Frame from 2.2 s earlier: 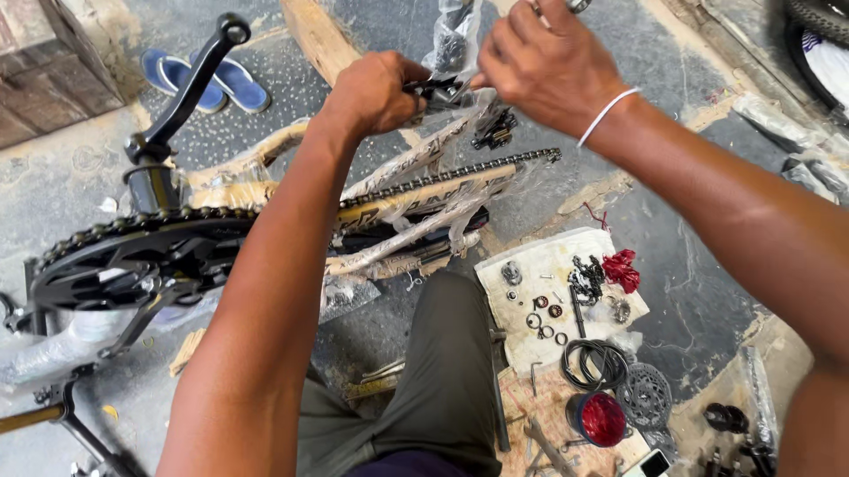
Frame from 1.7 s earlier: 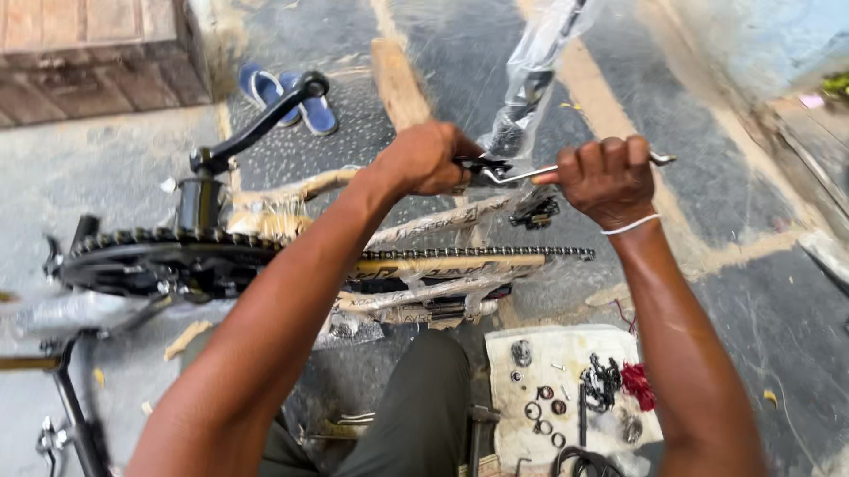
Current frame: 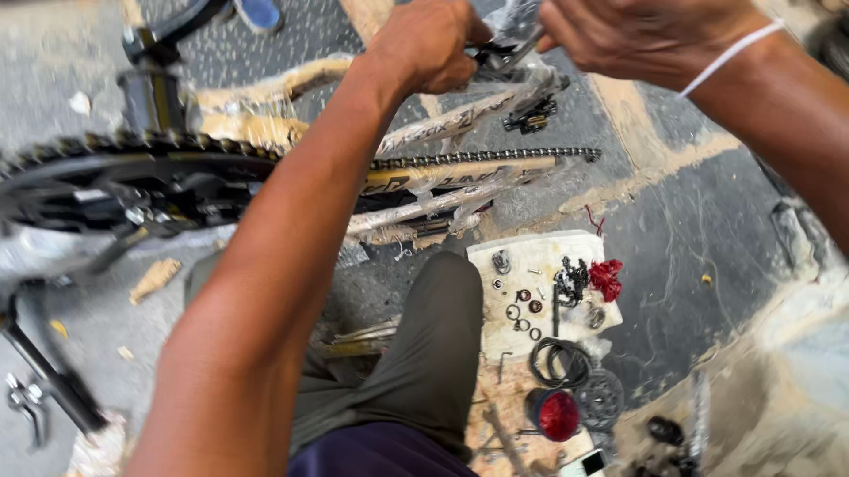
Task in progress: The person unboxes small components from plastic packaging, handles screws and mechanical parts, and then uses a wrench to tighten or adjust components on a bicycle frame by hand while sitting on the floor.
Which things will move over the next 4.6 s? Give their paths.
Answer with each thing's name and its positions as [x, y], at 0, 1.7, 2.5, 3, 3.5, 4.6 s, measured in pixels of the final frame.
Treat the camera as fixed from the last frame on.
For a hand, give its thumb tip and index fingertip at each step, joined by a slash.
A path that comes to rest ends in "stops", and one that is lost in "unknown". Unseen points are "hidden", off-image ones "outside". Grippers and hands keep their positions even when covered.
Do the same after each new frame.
silver offset ring wrench: [564, 29] [580, 232] [585, 20] [572, 72] [629, 65] [631, 54]
right hand: [562, 10]/[620, 7] [569, 255]/[563, 232] [570, 37]/[570, 32] [576, 80]/[538, 68] [599, 93]/[577, 82] [607, 87]/[587, 68]

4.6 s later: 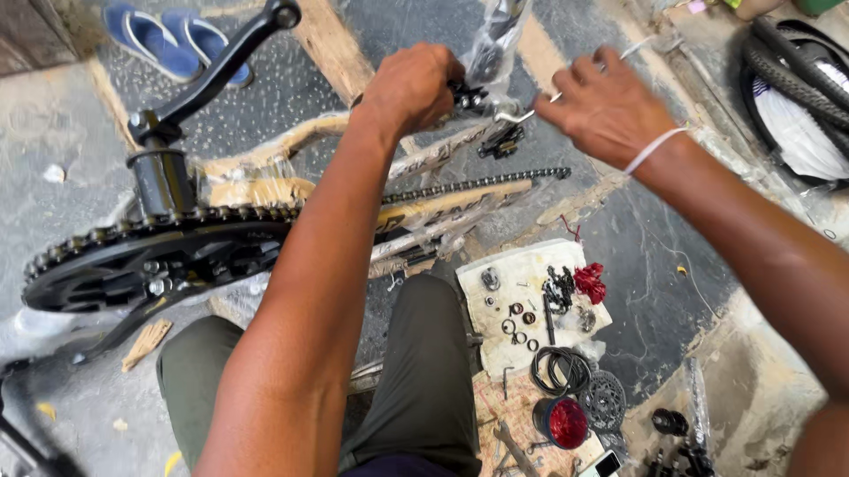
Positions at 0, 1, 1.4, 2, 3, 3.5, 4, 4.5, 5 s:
silver offset ring wrench: [584, 80] [566, 78] [547, 93] [534, 73] [531, 74] [555, 96] [538, 88] [541, 111] [535, 147]
right hand: [567, 108]/[547, 93] [531, 103]/[520, 95] [532, 104]/[511, 99] [509, 107]/[518, 93] [504, 106]/[518, 96] [562, 111]/[530, 104] [530, 103]/[517, 101] [545, 125]/[518, 104] [535, 148]/[535, 145]

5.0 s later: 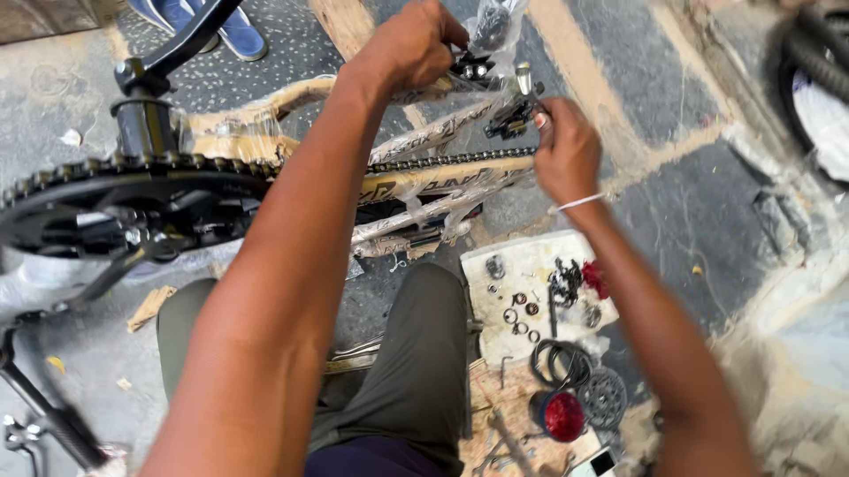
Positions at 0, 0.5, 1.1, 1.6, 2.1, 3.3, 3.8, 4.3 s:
silver offset ring wrench: [541, 114] [536, 116] [533, 121] [531, 121] hidden [552, 130] [553, 136] [546, 147]
left hand: [432, 56]/[467, 39] [430, 55]/[436, 54] [425, 71]/[418, 64] [427, 90]/[444, 66] [430, 131]/[438, 115] [449, 73]/[442, 86] unknown
right hand: [541, 114]/[541, 112] [538, 114]/[538, 112] [535, 121]/[535, 119] [536, 126]/[535, 122] [604, 104]/[596, 99] [556, 132]/[554, 129] [551, 138]/[549, 139] [540, 149]/[539, 148]

